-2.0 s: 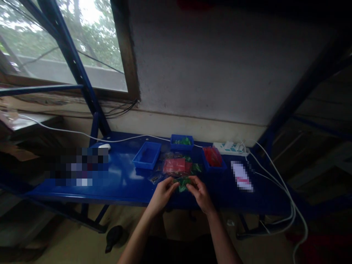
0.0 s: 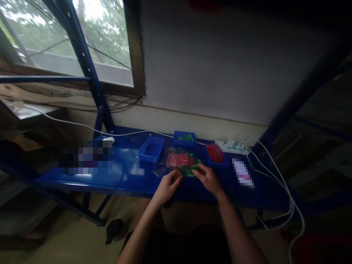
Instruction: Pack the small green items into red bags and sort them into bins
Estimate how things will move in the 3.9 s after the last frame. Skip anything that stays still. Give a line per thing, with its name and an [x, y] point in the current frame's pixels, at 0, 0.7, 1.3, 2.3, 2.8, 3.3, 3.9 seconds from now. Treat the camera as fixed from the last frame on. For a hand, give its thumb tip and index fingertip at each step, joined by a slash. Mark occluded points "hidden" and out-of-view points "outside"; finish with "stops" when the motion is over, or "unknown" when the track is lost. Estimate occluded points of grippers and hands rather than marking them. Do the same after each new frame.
clear bag of green items: [188, 170] [186, 138] [187, 137] hidden hidden hidden hidden
red plastic packet: [177, 160] [177, 160] [177, 161] [187, 172] [189, 174] stops
right hand: [192, 170]/[192, 172] [186, 140]/[190, 142] [179, 163]/[178, 157] [191, 172]/[189, 170] [191, 173]/[189, 172] stops

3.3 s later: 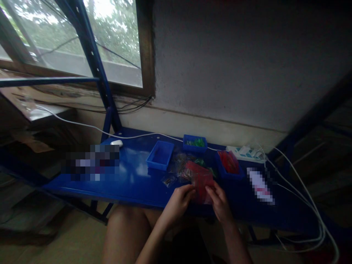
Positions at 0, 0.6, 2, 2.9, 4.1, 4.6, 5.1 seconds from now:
left hand: [195, 189]/[197, 196] [196, 191]/[197, 196] [194, 181]/[192, 188] stops
right hand: [206, 185]/[203, 182] [206, 185]/[203, 183] [202, 185]/[199, 186] [204, 186]/[201, 188] stops

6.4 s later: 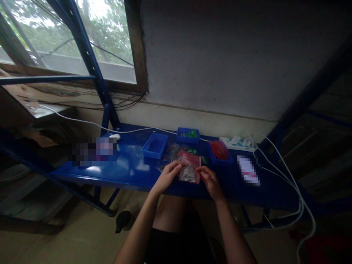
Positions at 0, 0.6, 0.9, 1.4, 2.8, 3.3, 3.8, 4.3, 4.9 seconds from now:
red plastic packet: [190, 172] [189, 170] [189, 170] [189, 170] [190, 172] [191, 170] [233, 146] [219, 149] [219, 150]
left hand: [183, 166]/[185, 168] [186, 168]/[183, 164] [185, 168]/[183, 172] [187, 174]/[188, 177] [188, 173]/[188, 172] [186, 170]/[186, 171] stops
right hand: [200, 171]/[196, 171] [195, 173]/[194, 171] [195, 172]/[195, 170] [191, 177]/[188, 171] [195, 172]/[194, 170] [191, 175]/[190, 170] [234, 148]/[232, 146] [223, 153]/[222, 156] [194, 159]/[196, 154]

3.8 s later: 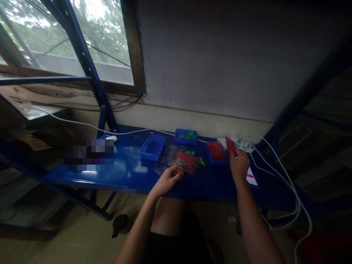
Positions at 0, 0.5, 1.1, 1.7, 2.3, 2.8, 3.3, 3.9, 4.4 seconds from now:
red plastic packet: [231, 147] [217, 150] stops
red plastic packet: [186, 161] [186, 161] [185, 161] [187, 154] [188, 166] [188, 170] [187, 171] stops
left hand: [183, 173]/[184, 172] [182, 174]/[184, 173] [182, 174]/[184, 174] [184, 170]/[185, 170] [181, 168]/[180, 174] [181, 166]/[182, 173] [182, 168]/[182, 173] stops
right hand: [232, 149]/[230, 147] [220, 154]/[220, 157] [192, 160]/[194, 155] [194, 155]/[197, 153] [194, 167]/[194, 160] [189, 172]/[190, 164] [192, 168]/[189, 166] [191, 170]/[189, 167] [191, 169]/[193, 165]

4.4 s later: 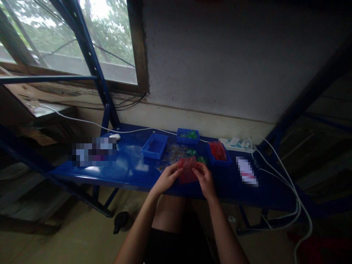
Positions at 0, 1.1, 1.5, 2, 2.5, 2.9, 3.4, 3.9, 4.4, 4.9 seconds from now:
red plastic packet: [188, 170] [188, 172] [189, 172] [188, 172] [189, 169] [190, 171] [189, 172] [228, 145] [251, 136] [216, 150]
right hand: [193, 168]/[194, 164] [189, 171]/[188, 166] [189, 170]/[188, 165] [190, 169]/[190, 164] [190, 171]/[188, 168] [192, 171]/[188, 168] [189, 171]/[187, 166] [231, 147]/[230, 141] [249, 138]/[251, 136] [222, 153]/[219, 145]

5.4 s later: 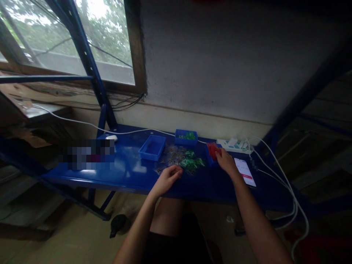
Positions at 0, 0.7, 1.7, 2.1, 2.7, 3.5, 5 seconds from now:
clear bag of green items: [200, 163] [200, 163] [197, 163] [187, 165] [184, 171] [182, 174] [185, 174]
left hand: [183, 170]/[182, 174] [183, 170]/[182, 173] [182, 171]/[183, 174] [182, 171]/[183, 167] [183, 172]/[181, 177] [181, 179]/[183, 177] [185, 173]/[180, 179]
right hand: [217, 151]/[216, 149] [212, 147]/[216, 153] [202, 165]/[197, 160] [193, 164]/[189, 161] [186, 170]/[185, 169] [184, 174]/[185, 175] [188, 169]/[187, 173]

